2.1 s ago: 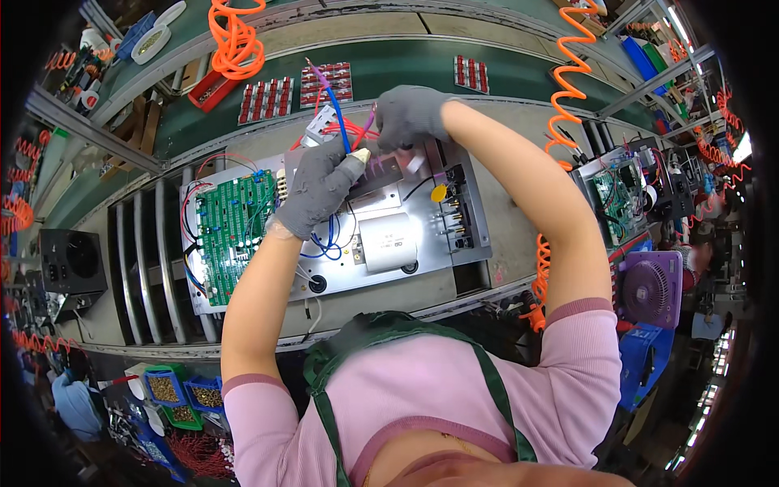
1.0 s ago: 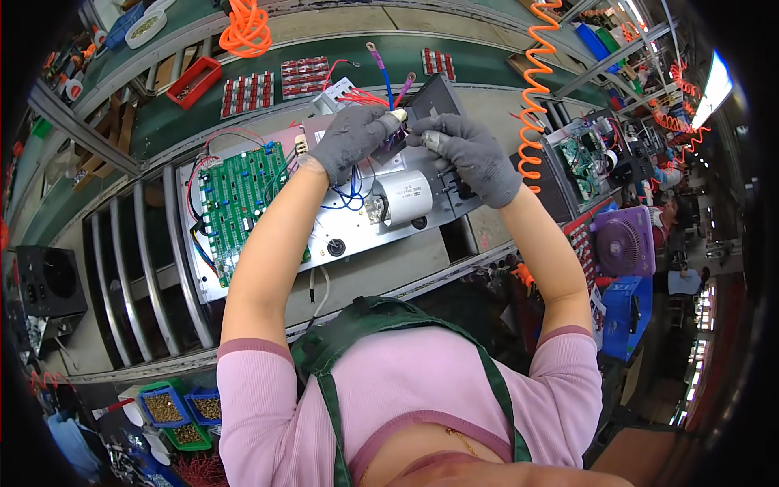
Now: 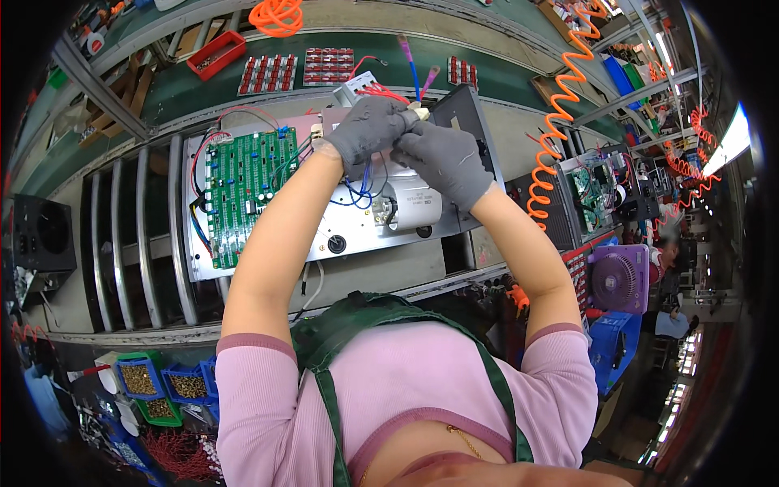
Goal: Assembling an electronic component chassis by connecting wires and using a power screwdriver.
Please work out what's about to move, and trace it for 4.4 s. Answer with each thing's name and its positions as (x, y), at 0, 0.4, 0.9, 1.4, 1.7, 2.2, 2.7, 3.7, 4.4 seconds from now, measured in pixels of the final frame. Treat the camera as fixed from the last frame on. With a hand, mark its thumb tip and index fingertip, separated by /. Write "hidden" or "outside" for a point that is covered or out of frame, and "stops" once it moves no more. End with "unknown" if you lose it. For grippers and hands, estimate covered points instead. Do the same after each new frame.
pneumatic screwdriver: hidden hidden hidden hidden hidden hidden (560, 257) (456, 43) (457, 43)
black module with blue and purple wires: (405, 131) (407, 142) (408, 140) (409, 139) (409, 138) (408, 136) (404, 139) (385, 135) (397, 143)
left hand: (418, 115)/(410, 130) (411, 131)/(413, 124) (410, 126)/(415, 118) (422, 118)/(411, 120) (422, 109)/(407, 120) (403, 129)/(395, 111) (398, 134)/(401, 113) (364, 115)/(366, 101) (390, 134)/(389, 125)
right hand: (403, 156)/(407, 150) (410, 154)/(412, 151) (411, 153)/(417, 152) (407, 160)/(410, 154) (438, 242)/(435, 216) (455, 296)/(459, 290) (564, 263)/(559, 239) (422, 56)/(423, 37) (424, 48)/(434, 29)

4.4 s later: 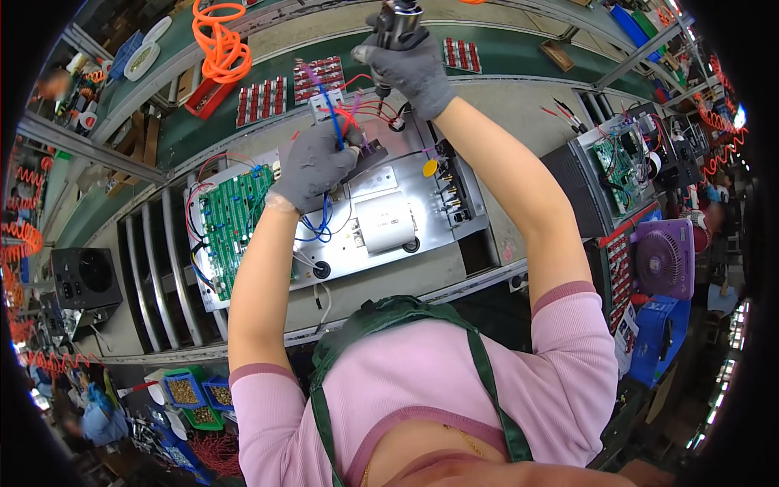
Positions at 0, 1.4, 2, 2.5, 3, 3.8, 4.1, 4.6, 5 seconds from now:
pneumatic screwdriver: (394, 34) (420, 73) (416, 81) (405, 84) (406, 96) (362, 86) (405, 86) (404, 86) (396, 85)
black module with blue and purple wires: (364, 159) (376, 169) (382, 170) (381, 171) (382, 175) (375, 169) (380, 169) stops
left hand: (353, 153)/(352, 142) (363, 172)/(358, 162) (367, 182)/(358, 165) (370, 185)/(356, 168) (367, 182)/(358, 169) (372, 190)/(363, 169) (364, 183)/(355, 171) (373, 189)/(366, 168) (370, 188)/(361, 170)
right hand: (357, 53)/(365, 28) (378, 107)/(375, 70) (373, 121)/(368, 80) (375, 140)/(357, 102) (370, 156)/(353, 122) (360, 143)/(339, 112) (373, 142)/(357, 99) (370, 138)/(360, 104) (365, 139)/(351, 94)

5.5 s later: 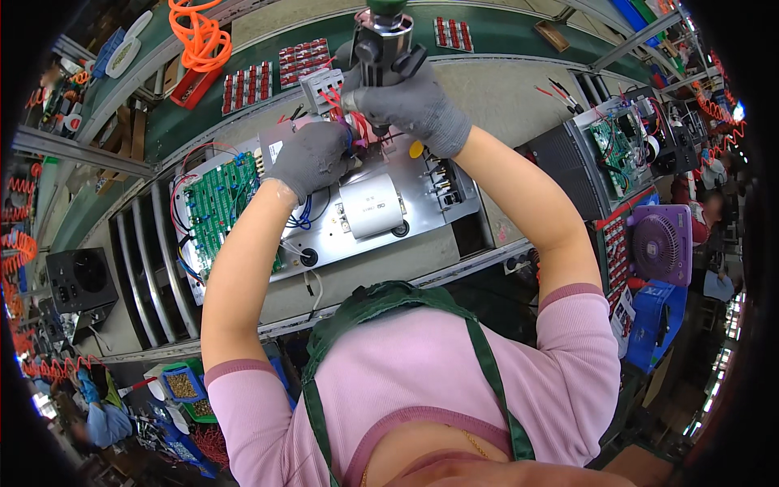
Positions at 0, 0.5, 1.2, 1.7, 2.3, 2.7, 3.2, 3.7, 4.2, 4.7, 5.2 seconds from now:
pneumatic screwdriver: (382, 49) (364, 63) (411, 61) (384, 67) (321, 55) (373, 45) (408, 63) (387, 80) (431, 7) (343, 47) (341, 56)
black module with blue and purple wires: (366, 153) (366, 155) (372, 154) (371, 154) (364, 156) (368, 154) (370, 160) (366, 158) (356, 165) stops
left hand: (353, 162)/(341, 147) (349, 165)/(335, 151) (356, 168)/(347, 155) (352, 165)/(342, 157) (346, 159)/(338, 145) (355, 161)/(348, 149) (355, 171)/(350, 154) (351, 171)/(344, 159) (331, 166)/(336, 121) (350, 257)/(353, 240) (351, 214)/(348, 186)
right hand: (350, 101)/(345, 74) (341, 116)/(336, 88) (365, 109)/(361, 69) (353, 115)/(343, 79) (322, 124)/(316, 90) (345, 104)/(335, 75) (366, 115)/(359, 83) (353, 134)/(347, 112) (371, 54)/(356, 43) (303, 102)/(293, 62) (304, 110)/(293, 65)

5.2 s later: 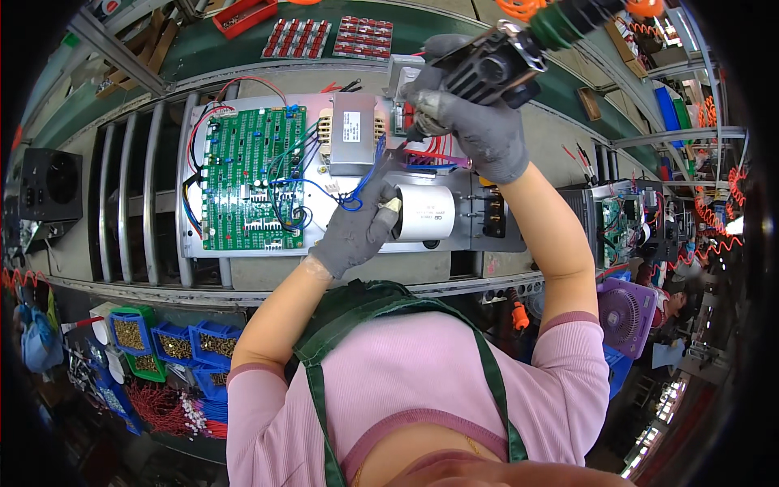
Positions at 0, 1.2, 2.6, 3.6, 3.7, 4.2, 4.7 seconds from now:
pneumatic screwdriver: (487, 71) (487, 108) (480, 105) stops
right hand: (426, 100)/(428, 48) (407, 153)/(393, 97) (406, 153)/(407, 117) (405, 143)/(402, 104) (402, 145)/(399, 105) (404, 151)/(405, 123) (401, 145)/(397, 105)

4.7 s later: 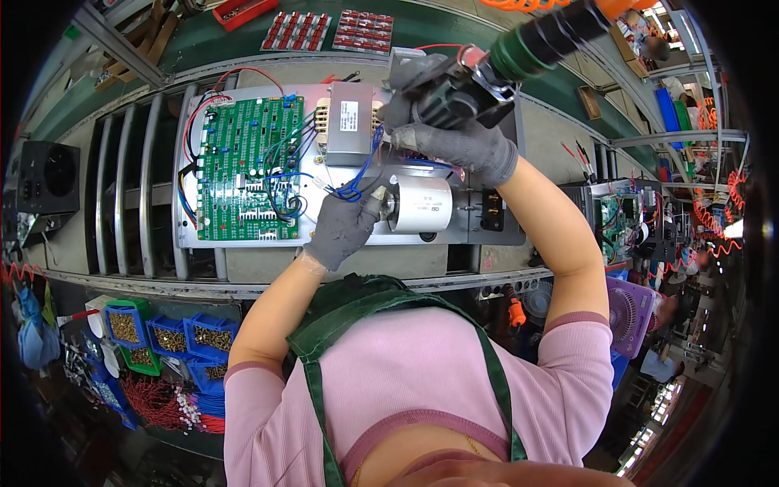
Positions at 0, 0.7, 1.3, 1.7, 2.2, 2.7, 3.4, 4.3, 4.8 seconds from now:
pneumatic screwdriver: (472, 93) (545, 113) (539, 119) (535, 115) (536, 113) (549, 104) (538, 111) (553, 111) (551, 104)
left hand: (382, 190)/(386, 186) (384, 192)/(390, 187) (381, 191)/(388, 189) (380, 192)/(388, 188) (384, 191)/(387, 184) (296, 262)/(293, 245) (170, 336)/(162, 329) (172, 333)/(169, 332) (162, 340)/(160, 336)
right hand: (396, 132)/(391, 92) (487, 121)/(499, 77) (481, 134)/(490, 84) (472, 131)/(476, 99) (479, 132)/(481, 97) (498, 115)/(500, 89) (511, 118)/(499, 87) (516, 119)/(512, 73) (511, 115)/(511, 70)

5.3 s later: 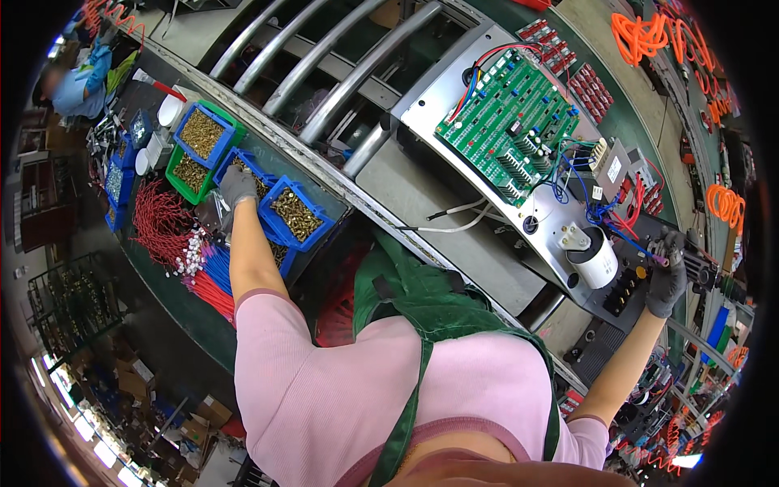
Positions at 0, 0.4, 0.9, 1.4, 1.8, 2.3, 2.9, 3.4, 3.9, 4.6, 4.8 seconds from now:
pneumatic screwdriver: (694, 268) (689, 266) (705, 298) (698, 360) (697, 372) (692, 381) (698, 377) (705, 355) (699, 358) (678, 381) (672, 377)
gray circuit breaker with red wires: (641, 169) (641, 169) (641, 169) (641, 169) (641, 169) (641, 169) (641, 169) (641, 169) (618, 160) (649, 206) (643, 217)
small brass screw: hidden hidden hidden hidden (613, 277) (632, 289) (659, 276) (672, 248) (691, 268) (682, 297) (674, 300)
left hand: (247, 169)/(240, 168) (242, 172)/(238, 172) (366, 172)/(367, 160) (544, 222)/(548, 205) (607, 284)/(610, 273) (625, 292)/(635, 286) (650, 276)/(662, 276) (665, 250)/(678, 241) (636, 170)/(625, 142) (637, 226)/(653, 192) (631, 241)/(651, 215)
right hand: (674, 253)/(686, 229) (669, 254)/(683, 226) (696, 280)/(714, 253) (692, 365)/(720, 333) (692, 381)/(720, 359) (685, 388)/(713, 367) (696, 383)/(718, 367) (706, 357)/(723, 344) (700, 364)/(708, 355) (680, 386)/(691, 384) (674, 379)/(687, 374)

